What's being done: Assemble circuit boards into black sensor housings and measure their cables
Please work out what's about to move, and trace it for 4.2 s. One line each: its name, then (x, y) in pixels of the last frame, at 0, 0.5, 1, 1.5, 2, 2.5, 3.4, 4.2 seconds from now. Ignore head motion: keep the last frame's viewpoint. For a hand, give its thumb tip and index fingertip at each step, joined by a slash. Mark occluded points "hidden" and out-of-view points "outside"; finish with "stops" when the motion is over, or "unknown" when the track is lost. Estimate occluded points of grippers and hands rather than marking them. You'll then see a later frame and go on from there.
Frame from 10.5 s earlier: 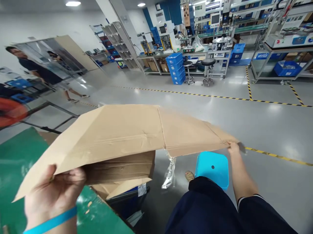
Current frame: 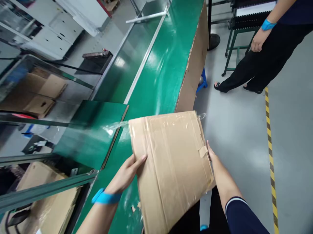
long folded brown cardboard sheet: (171, 166) (194, 169) (207, 167) (216, 144) (212, 147) (214, 149) (208, 127) (212, 123)
left hand: (148, 154)/(150, 148) (170, 162)/(170, 155) (175, 152)/(171, 147) (184, 145)/(176, 143) (188, 140)/(185, 142) (188, 124)/(178, 122) (192, 97)/(186, 91) (194, 84)/(190, 87)

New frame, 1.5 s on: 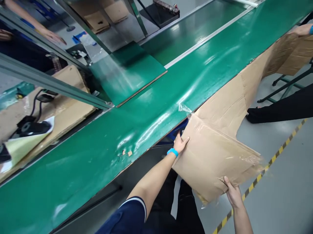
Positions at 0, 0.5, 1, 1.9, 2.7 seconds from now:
long folded brown cardboard sheet: (215, 156) (207, 155) (210, 158) (217, 137) (222, 137)
left hand: (189, 137)/(182, 131) (192, 135)/(188, 135) (205, 123)/(197, 115) (221, 103)/(219, 95) (230, 93)/(225, 93)
right hand: (226, 178)/(228, 171) (219, 170)/(221, 167) (221, 175)/(221, 172) (225, 153)/(224, 154) (228, 161)/(226, 164)

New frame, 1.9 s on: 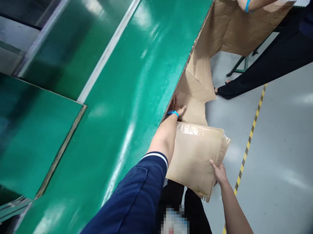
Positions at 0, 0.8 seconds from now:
left hand: (185, 106)/(179, 96) (190, 90)/(186, 90)
right hand: (210, 161)/(211, 159) (216, 167)/(216, 168)

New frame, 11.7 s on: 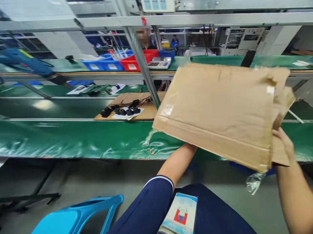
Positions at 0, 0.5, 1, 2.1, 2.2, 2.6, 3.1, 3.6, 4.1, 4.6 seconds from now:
long folded brown cardboard sheet: (223, 114) (224, 134) (221, 131) (225, 140) (228, 140) (226, 138) (221, 142) (225, 142) outside hidden
left hand: (204, 118)/(205, 111) (200, 129)/(204, 132) (207, 138)/(202, 127) (220, 149)/(219, 139) (216, 144)/(212, 134) (214, 148)/(205, 139) (209, 138)/(205, 140) (222, 140)/(217, 138) outside unknown
right hand: (276, 130)/(271, 128) (238, 156)/(240, 155) (237, 154)/(239, 156) (219, 121)/(221, 118) (224, 122)/(227, 119) (232, 142)/(242, 137) (238, 144)/(241, 148) (249, 153)/(254, 157) outside unknown

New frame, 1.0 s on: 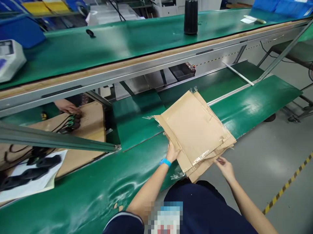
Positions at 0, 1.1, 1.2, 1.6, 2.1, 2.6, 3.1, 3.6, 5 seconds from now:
long folded brown cardboard sheet: (195, 133) (202, 138) (205, 137) (202, 134) (199, 142) (203, 143) (310, 140) outside outside
left hand: (183, 149)/(171, 136) (200, 151)/(196, 140) (195, 148)/(186, 139) (195, 154)/(180, 147) (185, 147)/(182, 147) (199, 147)/(193, 145) outside outside outside
right hand: (219, 157)/(220, 153) (188, 117)/(189, 111) (193, 118)/(195, 111) (208, 135)/(216, 124) (215, 137)/(218, 136) (227, 141)/(230, 139) outside/(298, 161) outside outside

